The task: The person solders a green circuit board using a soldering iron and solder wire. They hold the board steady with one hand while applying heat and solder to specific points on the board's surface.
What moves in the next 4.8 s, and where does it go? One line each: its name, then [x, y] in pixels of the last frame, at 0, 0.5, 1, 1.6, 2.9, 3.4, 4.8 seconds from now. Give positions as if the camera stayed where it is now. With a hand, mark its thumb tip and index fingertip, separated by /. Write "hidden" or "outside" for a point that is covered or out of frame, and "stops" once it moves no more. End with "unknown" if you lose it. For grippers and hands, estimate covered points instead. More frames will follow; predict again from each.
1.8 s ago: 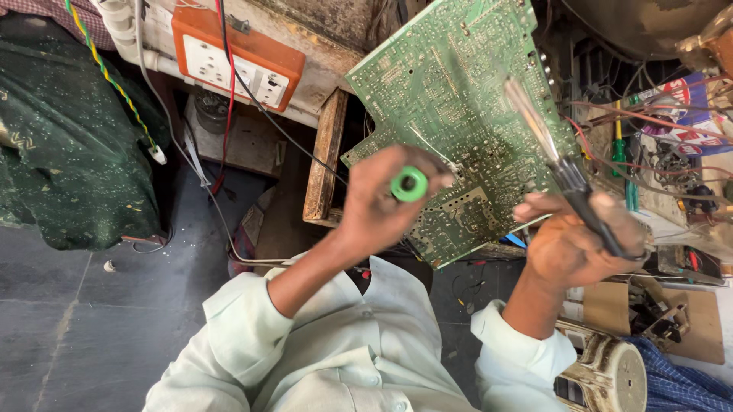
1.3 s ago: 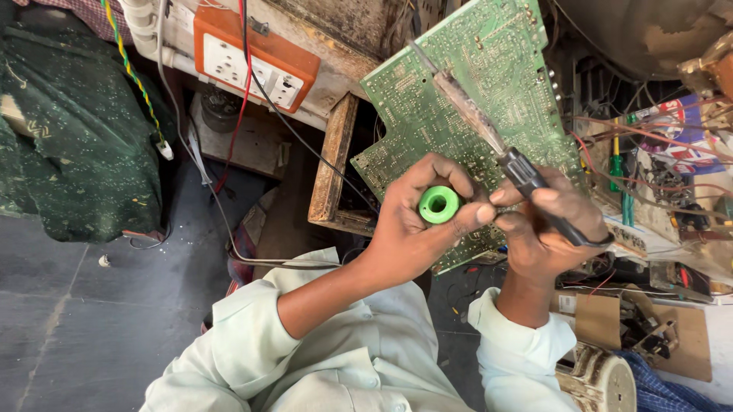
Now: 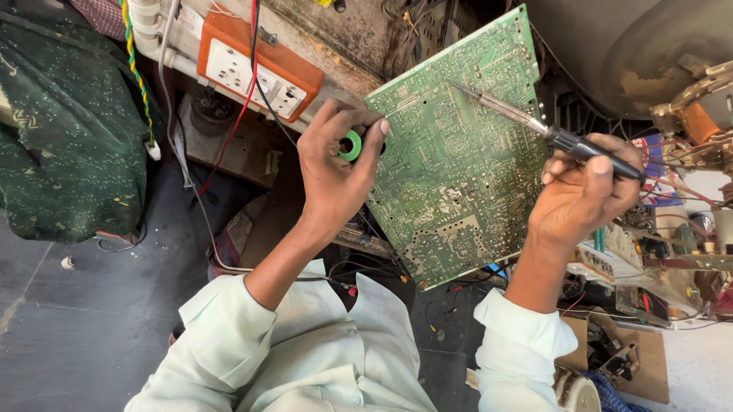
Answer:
black-handled soldering iron: [547, 133] [549, 129] [548, 129] [550, 129] [555, 261] [555, 259] [549, 135]
green solder wire spool: [348, 145] [350, 147] [351, 148] [349, 148] [342, 158] [352, 158] [357, 157]
left hand: [385, 124]/[378, 120] [384, 127]/[377, 126] [387, 128]/[380, 127] [385, 128]/[380, 128] [379, 133]/[362, 140] [383, 133]/[378, 132] [391, 133]/[383, 132]
right hand: [606, 160]/[603, 148] [605, 154]/[600, 143] [605, 155]/[604, 146] [607, 154]/[603, 146] [572, 294]/[566, 284] [615, 295]/[608, 271] [597, 163]/[597, 155]

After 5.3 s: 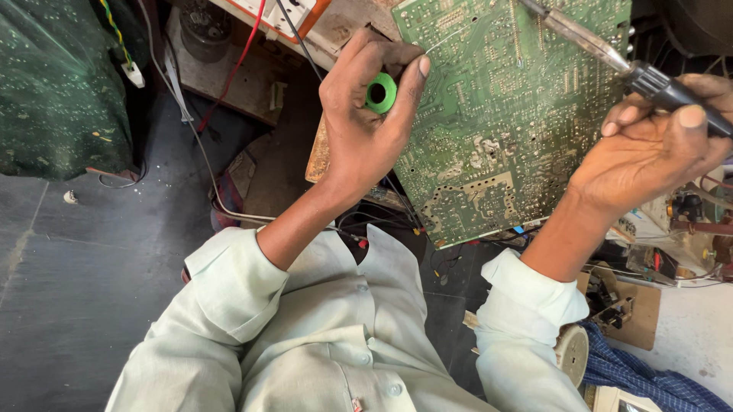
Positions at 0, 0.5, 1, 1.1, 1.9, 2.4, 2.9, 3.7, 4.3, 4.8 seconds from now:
black-handled soldering iron: [628, 70] [628, 70] [631, 56] [632, 53] [631, 39] [643, 30] [643, 32] [644, 36] [653, 34] [656, 33]
right hand: [689, 114]/[684, 101] [692, 115]/[682, 101] [711, 88]/[687, 82] [719, 79]/[695, 73] [726, 60]/[705, 61] outside/[720, 51] outside/[716, 54] outside/[715, 59] outside outside

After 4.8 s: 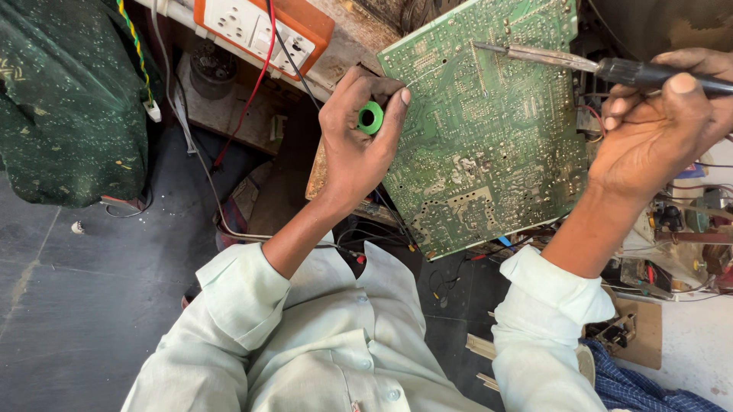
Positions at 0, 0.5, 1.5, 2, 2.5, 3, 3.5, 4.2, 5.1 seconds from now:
right hand: [677, 88]/[670, 77] [678, 89]/[665, 83] [672, 97]/[659, 91] [674, 93]/[658, 89] [680, 92]/[657, 91] [680, 93]/[659, 92] [682, 94]/[658, 93] [679, 95]/[656, 92] [677, 96]/[652, 92]

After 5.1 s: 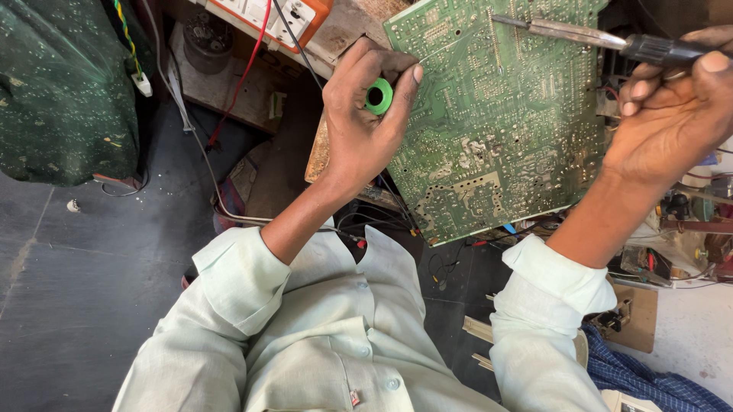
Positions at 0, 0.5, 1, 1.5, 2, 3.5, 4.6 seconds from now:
black-handled soldering iron: [625, 45] [626, 45] [629, 44] [634, 42] [632, 38] [604, 48] [597, 52]
right hand: [708, 75]/[679, 71] [708, 79]/[684, 71] [711, 76]/[678, 74] [727, 75]/[683, 71] [724, 65]/[684, 68] [685, 69]/[670, 70] [668, 93]/[635, 95]

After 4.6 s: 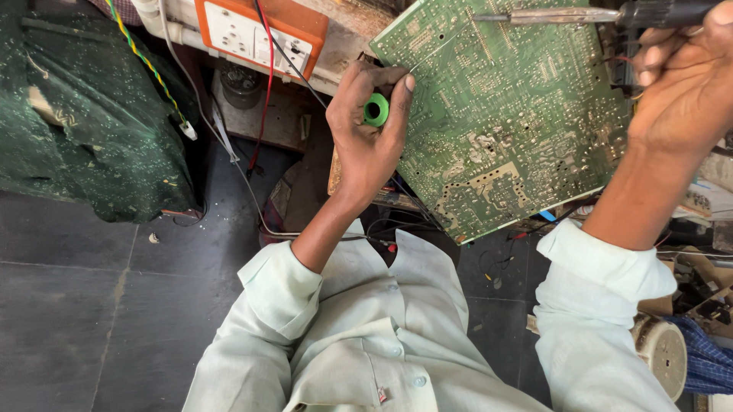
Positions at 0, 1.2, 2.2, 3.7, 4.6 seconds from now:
right hand: [713, 43]/[674, 53] [708, 60]/[671, 68] [710, 53]/[673, 60] [712, 57]/[674, 62] [716, 54]/[677, 59]

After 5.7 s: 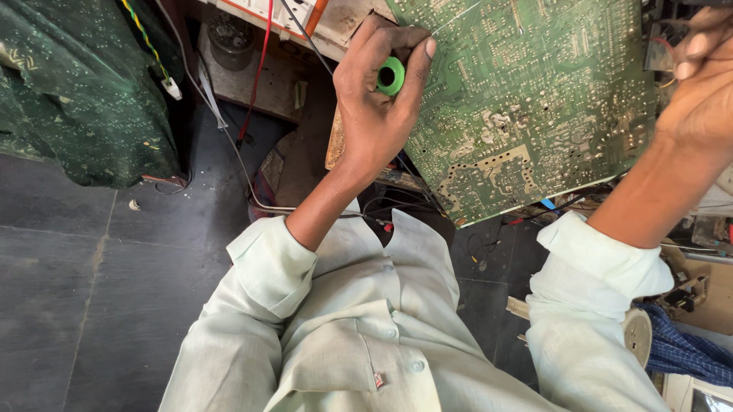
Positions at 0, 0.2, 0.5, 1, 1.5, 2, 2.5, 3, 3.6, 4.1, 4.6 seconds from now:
black-handled soldering iron: hidden hidden outside [638, 28] [630, 25] stops
right hand: outside/[704, 44] outside/[704, 45] outside/[715, 34] [725, 42]/[708, 45] [720, 41]/[704, 42] [721, 39]/[698, 46] [721, 40]/[704, 41] [713, 42]/[700, 43] [716, 41]/[700, 45] [717, 40]/[697, 52] [717, 43]/[697, 51]

